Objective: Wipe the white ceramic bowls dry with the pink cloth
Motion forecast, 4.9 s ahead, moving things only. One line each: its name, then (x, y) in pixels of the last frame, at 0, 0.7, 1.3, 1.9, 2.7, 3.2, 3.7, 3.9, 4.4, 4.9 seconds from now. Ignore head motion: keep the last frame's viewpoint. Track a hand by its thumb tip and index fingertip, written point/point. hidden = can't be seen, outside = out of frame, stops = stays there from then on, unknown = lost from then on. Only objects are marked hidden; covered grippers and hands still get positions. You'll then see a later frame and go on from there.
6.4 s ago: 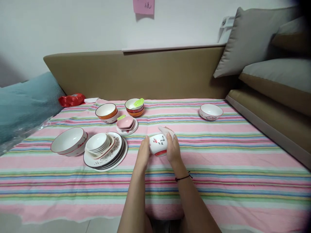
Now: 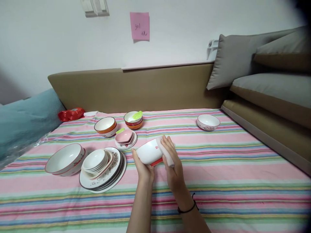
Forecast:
white ceramic bowl with red foot and flower pattern: (150, 152) (153, 154) (154, 155) (151, 156) (167, 159) (163, 157) (158, 156) (157, 154) (153, 154) (152, 152)
pale pink cloth: (165, 151) (172, 150) (173, 152) (168, 151) (181, 149) (181, 150) (174, 149) (176, 147) (165, 152) (166, 151)
left hand: (133, 150)/(146, 142) (136, 149)/(148, 145) (136, 149)/(148, 146) (133, 151)/(145, 146) (150, 148)/(151, 141) (151, 148)/(149, 144) (141, 148)/(150, 146) stops
right hand: (165, 154)/(163, 140) (169, 150)/(167, 138) (174, 148)/(169, 140) (165, 153)/(163, 140) (183, 148)/(175, 143) (180, 147)/(175, 140) (173, 150)/(169, 139) (174, 149)/(170, 139) (165, 155)/(163, 140) (165, 154)/(162, 140)

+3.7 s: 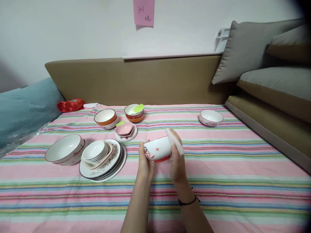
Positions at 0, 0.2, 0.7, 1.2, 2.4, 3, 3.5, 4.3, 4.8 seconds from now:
white ceramic bowl with red foot and flower pattern: (158, 150) (157, 147) (153, 147) (152, 145) (162, 146) (165, 147) (162, 145) (160, 143) (164, 142)
pale pink cloth: (175, 142) (177, 141) (166, 145) (167, 144) hidden (184, 141) (182, 140) (179, 138) (184, 138)
left hand: (141, 141)/(151, 139) (138, 142)/(150, 136) (139, 141)/(151, 136) (138, 142)/(152, 136) (144, 140)/(150, 136) (157, 145)/(149, 134) (151, 140)/(148, 133) (147, 139)/(149, 132) (156, 142)/(154, 132)
right hand: (174, 144)/(170, 132) (176, 143)/(172, 133) (166, 148)/(164, 133) (166, 147)/(164, 133) unknown

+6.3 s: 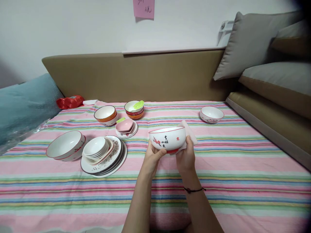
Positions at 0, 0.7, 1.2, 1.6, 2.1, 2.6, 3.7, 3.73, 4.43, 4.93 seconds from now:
white ceramic bowl with red foot and flower pattern: (168, 139) (170, 137) (163, 134) (169, 137) (169, 135) (168, 141) (163, 138) (162, 138) (164, 141) (165, 140)
pale pink cloth: (189, 135) (190, 137) (181, 138) (189, 136) (186, 138) (177, 153) (176, 146) (176, 146) (176, 150) (174, 152)
left hand: (166, 147)/(159, 131) (161, 141)/(158, 129) (165, 143)/(150, 128) (166, 147)/(153, 128) (162, 141)/(153, 129) (167, 145)/(156, 128) (170, 146)/(149, 129) (170, 146)/(148, 129) (167, 151)/(150, 129) (151, 145)/(148, 133)
right hand: (188, 134)/(182, 127) (190, 134)/(184, 126) (185, 134)/(179, 127) (189, 135)/(182, 128) (188, 136)/(182, 129) (181, 139)/(174, 133) (181, 141)/(175, 133) (180, 141)/(175, 133) (183, 138)/(176, 132) (181, 137)/(176, 131)

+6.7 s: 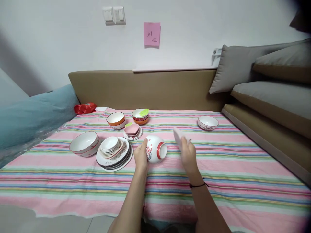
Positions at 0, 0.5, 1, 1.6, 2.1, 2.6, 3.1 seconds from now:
white ceramic bowl with red foot and flower pattern: (155, 149) (152, 146) (156, 147) (158, 147) (153, 146) (151, 143) (159, 147)
pale pink cloth: (179, 139) (167, 150) (167, 146) (173, 145) (161, 145) (161, 146) (172, 141)
left hand: (147, 139)/(149, 145) (145, 139)/(147, 146) (147, 139)/(150, 143) (149, 139)/(152, 144) (143, 141)/(151, 141) (144, 140)/(150, 136) (145, 139)/(151, 137)
right hand: (182, 137)/(176, 140) (168, 144)/(165, 140) (169, 146)/(162, 143) (172, 144)/(166, 140) (161, 158)/(152, 150) (162, 156)/(157, 146) (171, 145)/(167, 135)

